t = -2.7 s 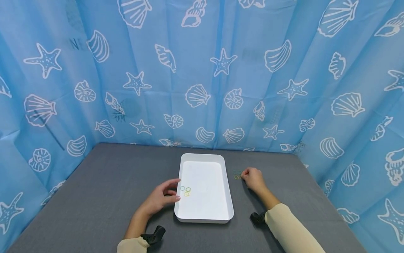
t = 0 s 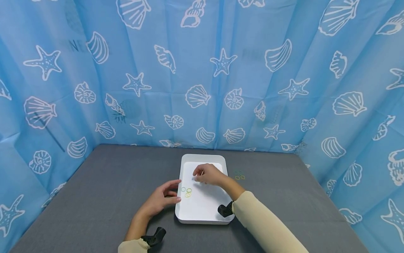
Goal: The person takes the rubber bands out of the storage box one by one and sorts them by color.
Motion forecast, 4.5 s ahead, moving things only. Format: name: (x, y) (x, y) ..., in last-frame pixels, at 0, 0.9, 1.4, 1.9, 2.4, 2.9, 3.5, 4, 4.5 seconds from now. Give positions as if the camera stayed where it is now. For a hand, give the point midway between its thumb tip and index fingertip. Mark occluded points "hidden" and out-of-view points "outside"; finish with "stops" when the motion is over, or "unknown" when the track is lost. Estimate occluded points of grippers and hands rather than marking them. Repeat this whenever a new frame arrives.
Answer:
green rubber band: (189, 190) (189, 190) (190, 190) (190, 189) (194, 185) (206, 180) (225, 180) (239, 179) (245, 176)
right hand: (198, 178) (193, 190) (194, 190) (194, 188) (198, 184) (209, 179) (229, 179) (245, 179) (251, 177)

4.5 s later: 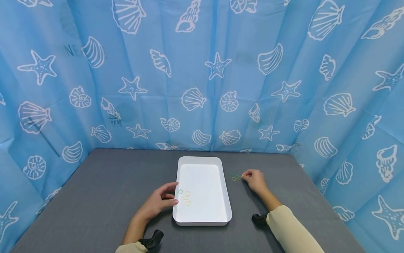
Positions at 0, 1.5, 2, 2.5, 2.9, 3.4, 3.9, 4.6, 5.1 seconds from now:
right hand: (247, 177) (246, 172) (236, 166) (222, 164) (211, 170) (198, 182) (193, 188) (190, 191) (191, 192)

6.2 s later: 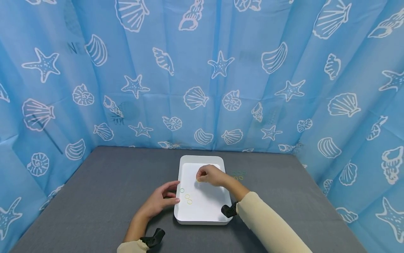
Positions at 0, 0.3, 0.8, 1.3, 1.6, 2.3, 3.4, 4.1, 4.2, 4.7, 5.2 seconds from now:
yellow rubber band: (198, 181) (207, 177) (222, 176) (236, 181) (241, 182) (246, 178) stops
right hand: (202, 180) (211, 176) (226, 174) (241, 180) (246, 182) (250, 178) (248, 172) (226, 165) (223, 165) (209, 170) (198, 179)

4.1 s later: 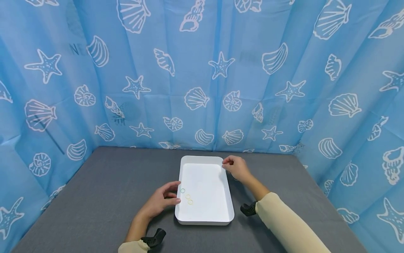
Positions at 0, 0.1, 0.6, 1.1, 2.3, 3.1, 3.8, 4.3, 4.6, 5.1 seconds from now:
green rubber band: (183, 190) (183, 190) (183, 190) (183, 190) (183, 190) (186, 189) (194, 180) (206, 175) (215, 174) (228, 178)
right hand: (227, 165) (223, 165) (210, 170) (199, 180) (187, 189) (190, 189) (198, 179) (209, 173) (218, 172) (232, 175)

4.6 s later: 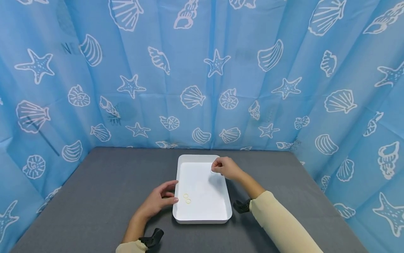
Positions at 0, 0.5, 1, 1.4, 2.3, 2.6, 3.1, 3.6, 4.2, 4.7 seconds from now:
green rubber band: (213, 172) (226, 176) (236, 177) (242, 177) (247, 172) stops
right hand: (216, 170) (229, 173) (241, 177) (247, 177) (252, 172) (252, 171) (252, 170) (248, 168) (235, 164) (217, 167)

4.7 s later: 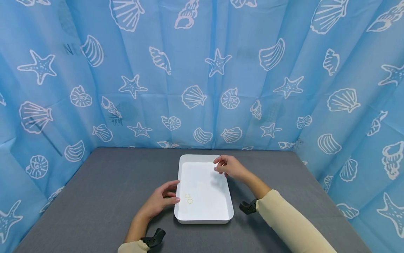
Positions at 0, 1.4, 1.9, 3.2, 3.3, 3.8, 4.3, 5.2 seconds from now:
yellow rubber band: (187, 196) (187, 196) (187, 196) (187, 196) (187, 196) (188, 197) (189, 196) (202, 179)
right hand: (218, 167) (192, 190) (191, 194) (190, 196) (191, 197) (192, 197) (193, 194) (206, 177)

